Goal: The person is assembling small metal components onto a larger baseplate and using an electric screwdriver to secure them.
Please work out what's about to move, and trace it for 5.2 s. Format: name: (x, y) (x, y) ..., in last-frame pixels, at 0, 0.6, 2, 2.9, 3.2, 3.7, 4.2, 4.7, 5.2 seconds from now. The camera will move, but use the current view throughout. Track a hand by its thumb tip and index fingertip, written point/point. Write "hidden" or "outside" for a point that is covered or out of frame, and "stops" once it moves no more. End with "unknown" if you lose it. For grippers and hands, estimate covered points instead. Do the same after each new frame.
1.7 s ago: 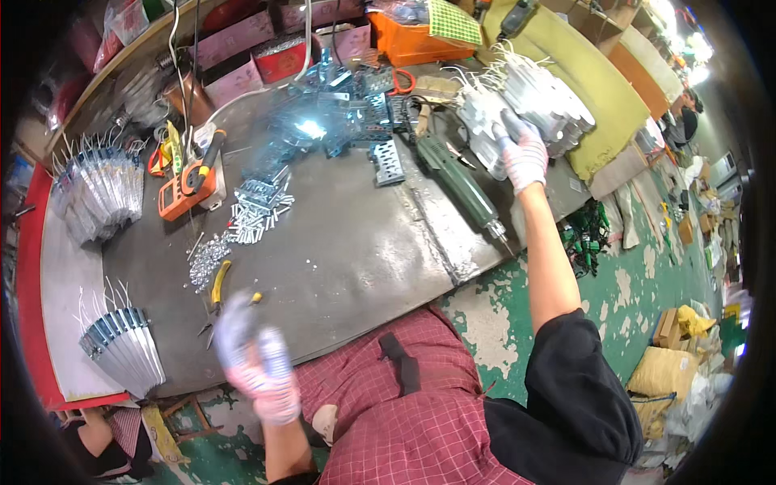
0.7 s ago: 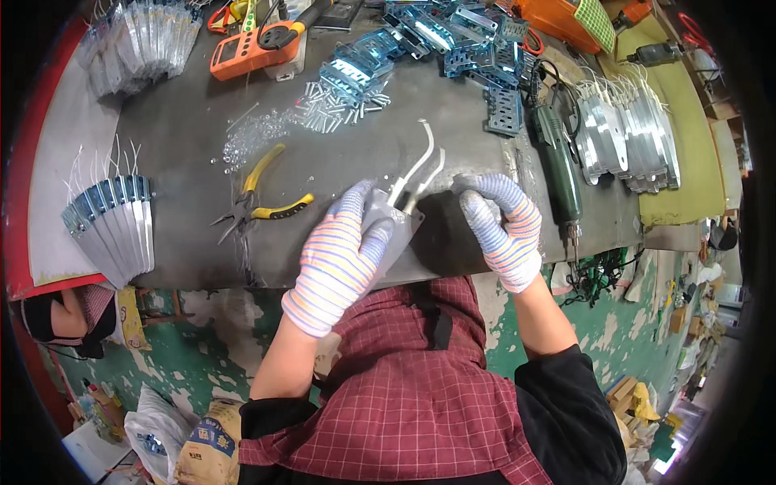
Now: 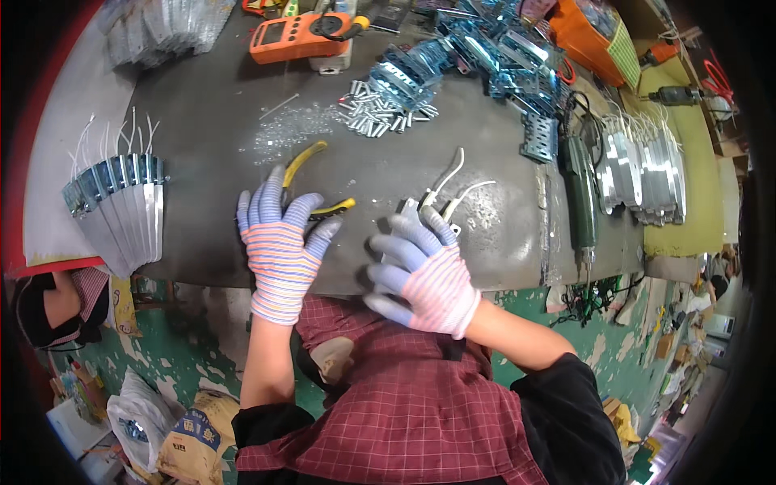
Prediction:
tapered metal heating plate with two white wires: (418, 242) (425, 255) (427, 263) stops
yellow-handled needle-nose pliers: (289, 204) (289, 204) (555, 222) (502, 232) (509, 241) (482, 219) (433, 235) (508, 203) (519, 160)
thin white rod: (279, 107) hidden (401, 215) hidden hidden hidden hidden (241, 185) (233, 193)
left hand: (331, 220)/(309, 195) (286, 101)/(280, 90) (387, 208)/(386, 194) (404, 222)/(403, 211) (404, 226)/(406, 215) (404, 223)/(403, 213) (398, 226)/(395, 213) (251, 199)/(242, 188) (354, 258)/(332, 220)
right hand: (381, 303)/(381, 272) (420, 301)/(419, 284) (537, 261)/(530, 217) (486, 279)/(495, 223) (464, 261)/(480, 195) (462, 272)/(491, 205) (448, 268)/(454, 207) (495, 241)/(520, 196) (484, 238)/(498, 222)

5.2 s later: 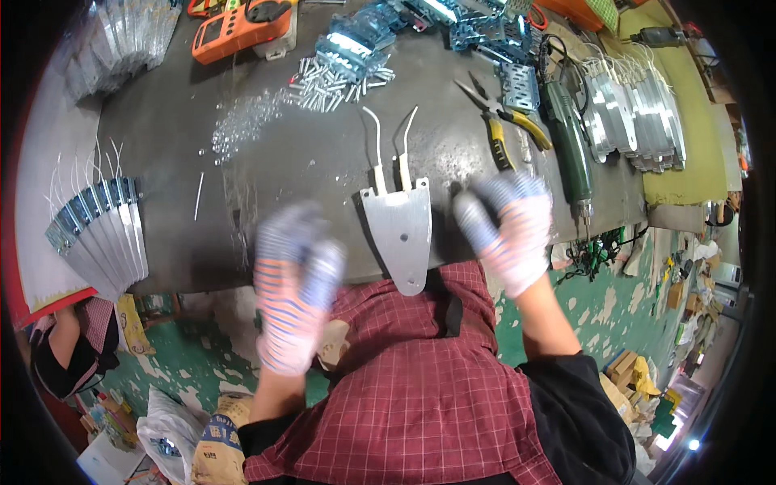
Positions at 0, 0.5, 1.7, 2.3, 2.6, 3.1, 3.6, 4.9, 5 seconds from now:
tapered metal heating plate with two white wires: (401, 234) (361, 239) (334, 200) (384, 253) (403, 281) (399, 271) (328, 253) (331, 250) (334, 248)
blue perforated metal bracket: hidden hidden (391, 279) (369, 232) (378, 232) (384, 209) (302, 190) stops
left hand: (320, 244)/(295, 208) (333, 248)/(323, 226) (305, 210)/(316, 184) (316, 205)/(359, 181) (380, 258)/(388, 221) (387, 242)/(409, 216) (286, 221)/(333, 206) (292, 224)/(310, 200) (300, 224)/(308, 196)
right hand: (462, 203)/(477, 184) (406, 196)/(414, 150) (412, 279)/(411, 260) (388, 229)/(398, 209) (397, 219)/(412, 201) (407, 195)/(422, 180) (386, 127)/(388, 108) (358, 200)/(366, 183) (356, 199)/(364, 181)

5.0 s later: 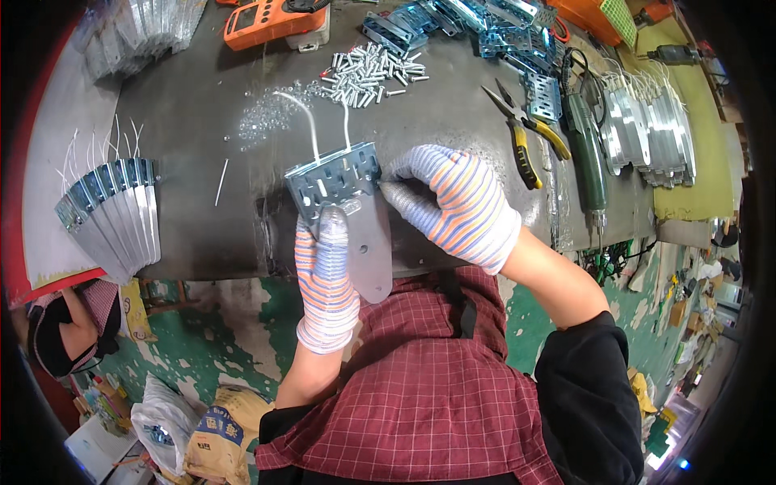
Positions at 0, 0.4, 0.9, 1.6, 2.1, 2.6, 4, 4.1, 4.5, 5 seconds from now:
tapered metal heating plate with two white wires: (363, 241) (368, 228) (342, 231) (371, 237) (386, 228) (436, 229) (460, 238) (464, 230) (443, 251) (450, 251)
blue perforated metal bracket: (335, 178) (353, 176) (316, 166) (352, 169) (382, 165) (429, 185) (449, 193) (457, 189) (437, 201) (446, 196)
green electric screwdriver: (587, 155) (587, 155) (587, 155) (587, 155) (587, 155) (587, 155) (587, 155) (587, 155) (587, 155) (616, 192)
small silver screw: hidden hidden hidden (354, 193) (407, 201) (447, 208) (478, 210) (477, 211) (473, 213) (469, 217)
left hand: (331, 214)/(339, 187) (358, 217)/(351, 187) (305, 200)/(336, 182) (360, 202)/(358, 176) (402, 217)/(374, 171) (470, 257)/(417, 187) (408, 204)/(380, 182) (423, 221)/(400, 195) (414, 230)/(403, 213) (426, 222)/(415, 211)
right hand: (392, 192)/(400, 176) (391, 175)/(406, 173) (378, 99)/(392, 76) (368, 205)/(373, 177) (377, 220)/(403, 202) (429, 275)/(442, 193) (465, 280)/(477, 195) (455, 279)/(472, 198) (531, 214)/(542, 169) (636, 173)/(608, 151)

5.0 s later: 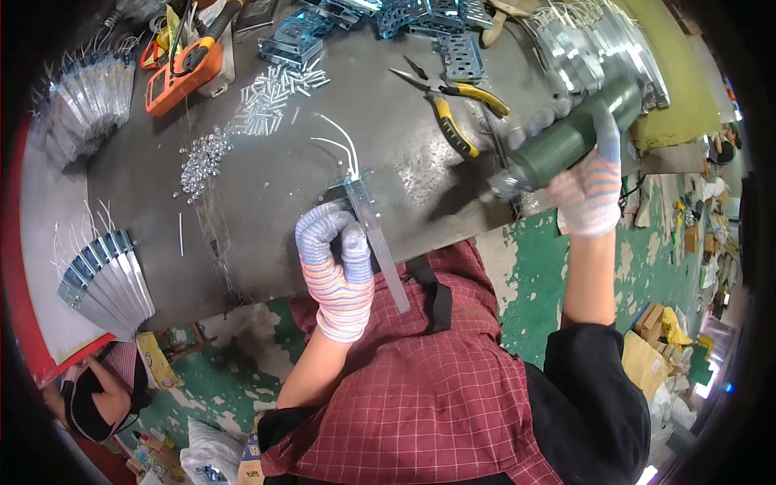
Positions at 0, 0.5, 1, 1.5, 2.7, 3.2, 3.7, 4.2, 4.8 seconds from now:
yellow-handled needle-nose pliers: (438, 89) (438, 89) (438, 89) (438, 89) (438, 89) (438, 89) (438, 89) (458, 100) (205, 220)
green electric screwdriver: (570, 137) (506, 180) (512, 181) (522, 177) (518, 179) (518, 183) (511, 181) (513, 179) (509, 172)
left hand: (354, 228)/(342, 219) (355, 232)/(343, 225) (372, 230)/(357, 217) (214, 183)/(210, 174) (356, 235)/(351, 221) (360, 233)/(349, 224) (302, 169)/(294, 146) (446, 121)/(461, 109) (107, 222)/(137, 168)
right hand: (585, 109)/(548, 93) (547, 160)/(526, 151) (559, 165)/(521, 129) (564, 159)/(527, 121) (562, 162)/(525, 127) (557, 166)/(538, 137) (560, 163)/(526, 122) (553, 161)/(522, 119) (556, 156)/(522, 112)

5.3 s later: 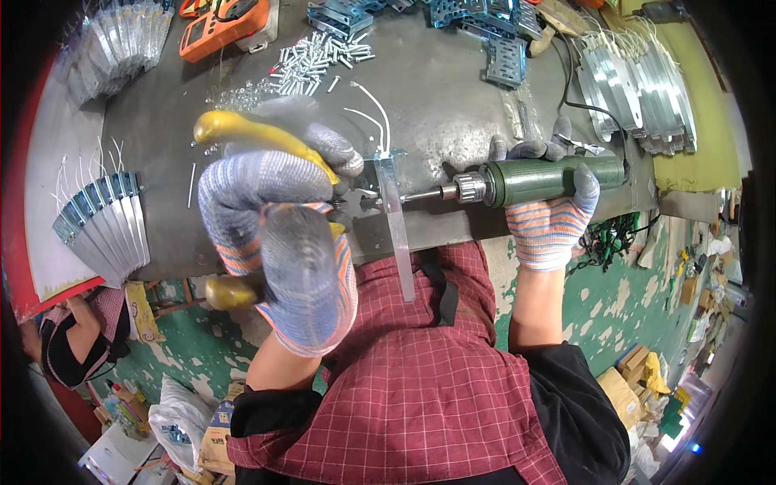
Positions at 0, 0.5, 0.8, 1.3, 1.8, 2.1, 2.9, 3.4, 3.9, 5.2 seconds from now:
tapered metal heating plate with two white wires: (398, 233) (394, 233) (406, 249) (408, 252) (406, 254) (397, 252) (393, 230) (396, 195) stops
yellow-handled needle-nose pliers: (325, 204) (339, 192) (343, 231) (234, 177) (235, 197) stops
blue perforated metal bracket: (386, 179) (387, 177) (395, 203) (397, 204) (395, 206) (378, 210) (370, 223) (411, 254) stops
green electric screwdriver: (543, 179) (543, 186) (558, 196) (556, 195) (590, 196) (581, 176) (550, 190) (546, 204) (548, 199) (550, 206)
left hand: (277, 214)/(317, 171) (252, 196)/(308, 169) (300, 296)/(310, 231) (262, 156)/(226, 145) (417, 269)/(381, 230) (393, 266)/(367, 223) (392, 282)/(364, 223) (387, 268)/(390, 258) (258, 106)/(253, 96) (385, 241)/(380, 232)
right hand: (589, 173)/(561, 125) (588, 186)/(580, 137) (591, 201)/(587, 144) (592, 199)/(584, 144) (648, 211)/(605, 113) (647, 165)/(602, 124) (613, 184)/(583, 134) (591, 191)/(557, 153) (596, 184)/(562, 145) (601, 200)/(576, 154)

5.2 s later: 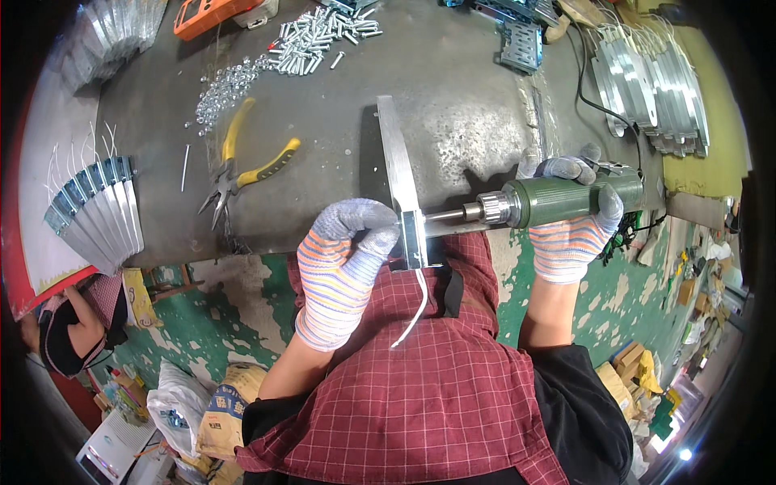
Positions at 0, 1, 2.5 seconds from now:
yellow-handled needle-nose pliers: (229, 179) (255, 198) (241, 146)
left hand: (389, 230)/(384, 219) (251, 162)/(199, 108) (270, 129)/(253, 97)
right hand: (617, 197)/(593, 147) (615, 192)/(587, 134) (615, 183)/(600, 131)

